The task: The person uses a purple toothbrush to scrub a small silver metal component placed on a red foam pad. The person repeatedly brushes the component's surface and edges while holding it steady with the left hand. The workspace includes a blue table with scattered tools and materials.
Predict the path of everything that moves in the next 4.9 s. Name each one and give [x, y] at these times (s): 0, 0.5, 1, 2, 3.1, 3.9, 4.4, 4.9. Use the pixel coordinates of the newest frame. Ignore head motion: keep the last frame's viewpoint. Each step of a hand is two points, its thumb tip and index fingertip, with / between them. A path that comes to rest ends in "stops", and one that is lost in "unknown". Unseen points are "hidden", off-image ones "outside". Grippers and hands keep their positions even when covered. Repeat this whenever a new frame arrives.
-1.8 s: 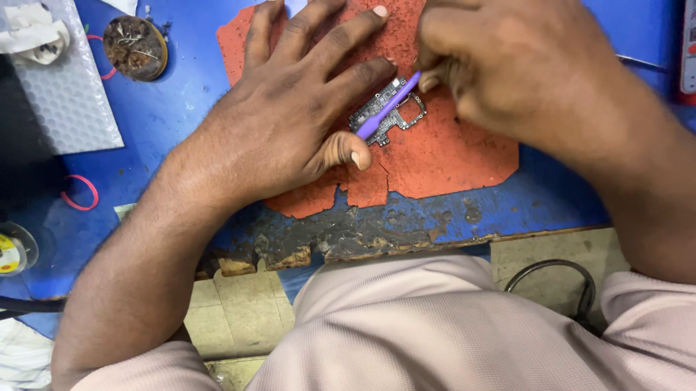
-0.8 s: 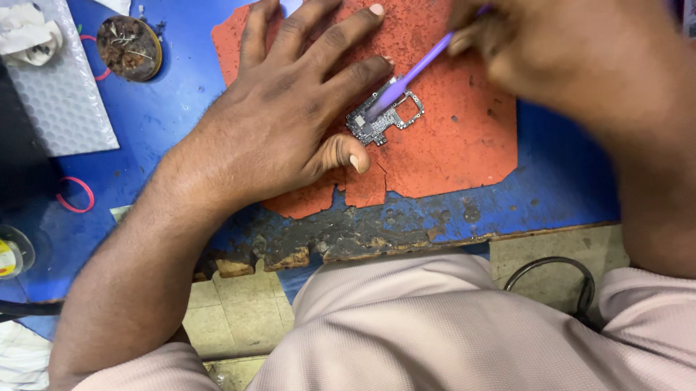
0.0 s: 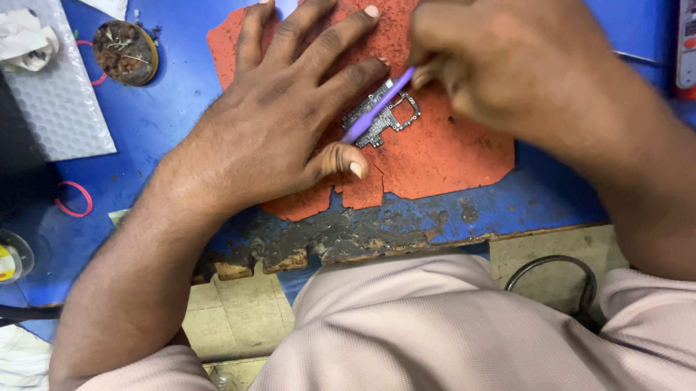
purple toothbrush: [396, 88] [403, 77] [410, 66] [423, 76] [404, 79] [409, 78] [400, 76] [395, 85]
small silver circuit board: [382, 114] [381, 117] [380, 112] [370, 128] stops
left hand: [381, 175]/[380, 65] [375, 176]/[380, 67] [380, 163]/[383, 73] [342, 154]/[374, 104] [327, 140]/[359, 99] [325, 143]/[346, 91] [320, 126]/[349, 88] [334, 117]/[346, 96]

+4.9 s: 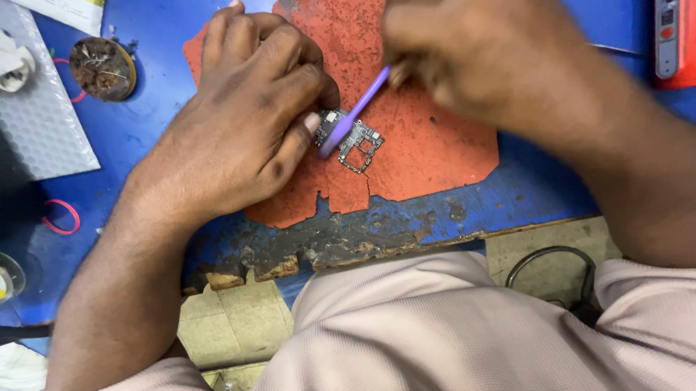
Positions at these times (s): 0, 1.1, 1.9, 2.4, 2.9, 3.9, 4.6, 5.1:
purple toothbrush: [372, 90] hidden [365, 87] [373, 86] [374, 73] [388, 64] [378, 85] [379, 91]
left hand: [313, 125]/[323, 104] [332, 124]/[324, 98] [335, 125]/[324, 101] [319, 121]/[326, 98] [316, 120]/[322, 97] [304, 126]/[322, 94] [304, 128]/[324, 92] [298, 129]/[320, 93]

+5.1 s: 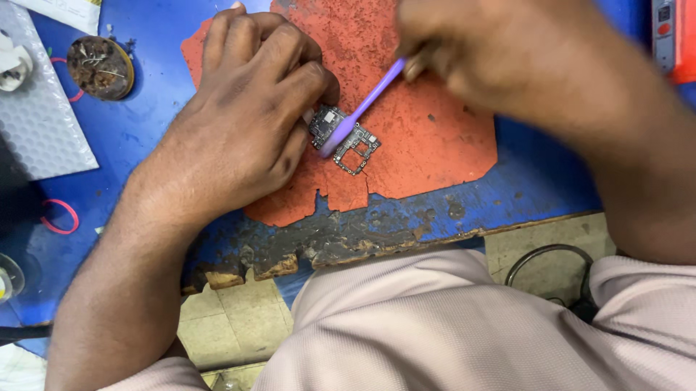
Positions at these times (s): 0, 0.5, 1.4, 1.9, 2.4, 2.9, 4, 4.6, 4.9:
purple toothbrush: [381, 87] [380, 90] [379, 95] [389, 71] [363, 94] [371, 78] [357, 93] [361, 92] [373, 79]

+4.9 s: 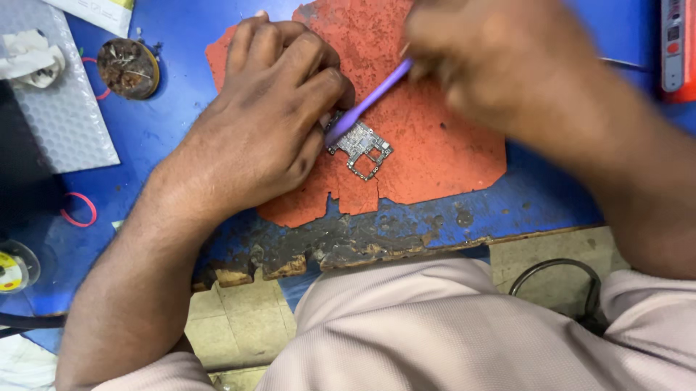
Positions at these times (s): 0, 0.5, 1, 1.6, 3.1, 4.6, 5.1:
purple toothbrush: [386, 86] [394, 91] [388, 94] [411, 77] [367, 111] [397, 82] [375, 102]
right hand: [437, 54]/[429, 54] [445, 66]/[430, 67] [436, 64]/[427, 65] [455, 50]/[430, 48] [423, 85]/[414, 85] [440, 57]/[425, 56] [436, 67]/[429, 70]

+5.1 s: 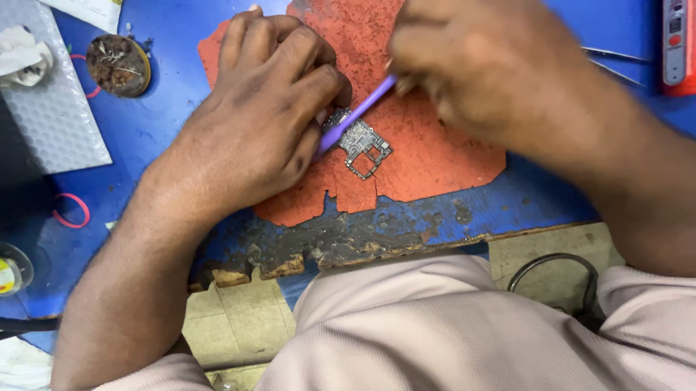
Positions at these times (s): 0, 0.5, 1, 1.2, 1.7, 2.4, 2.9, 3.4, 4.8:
purple toothbrush: [373, 98] [386, 83] [377, 88] [389, 77] [370, 93] [377, 89] [384, 86] hidden hidden
right hand: [435, 61]/[427, 64] [435, 57]/[426, 53] [420, 63]/[417, 62] [431, 51]/[425, 50] [418, 66]/[406, 60] [427, 59]/[420, 59] [439, 59]/[427, 61] unknown

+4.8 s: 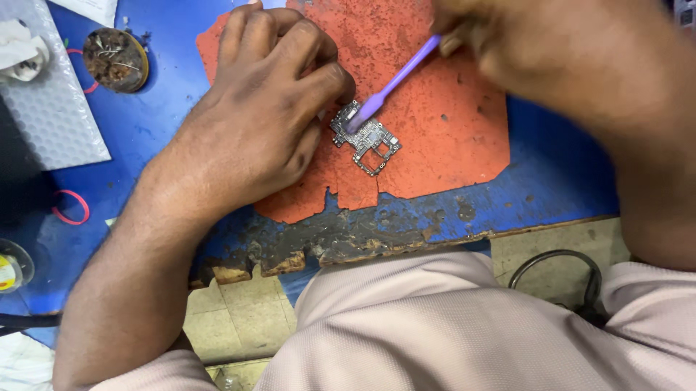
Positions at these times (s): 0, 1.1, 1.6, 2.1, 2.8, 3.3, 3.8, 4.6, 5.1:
purple toothbrush: hidden [395, 108] [395, 90] [393, 83] [391, 73] [387, 91] [392, 89] [399, 85] [407, 91]

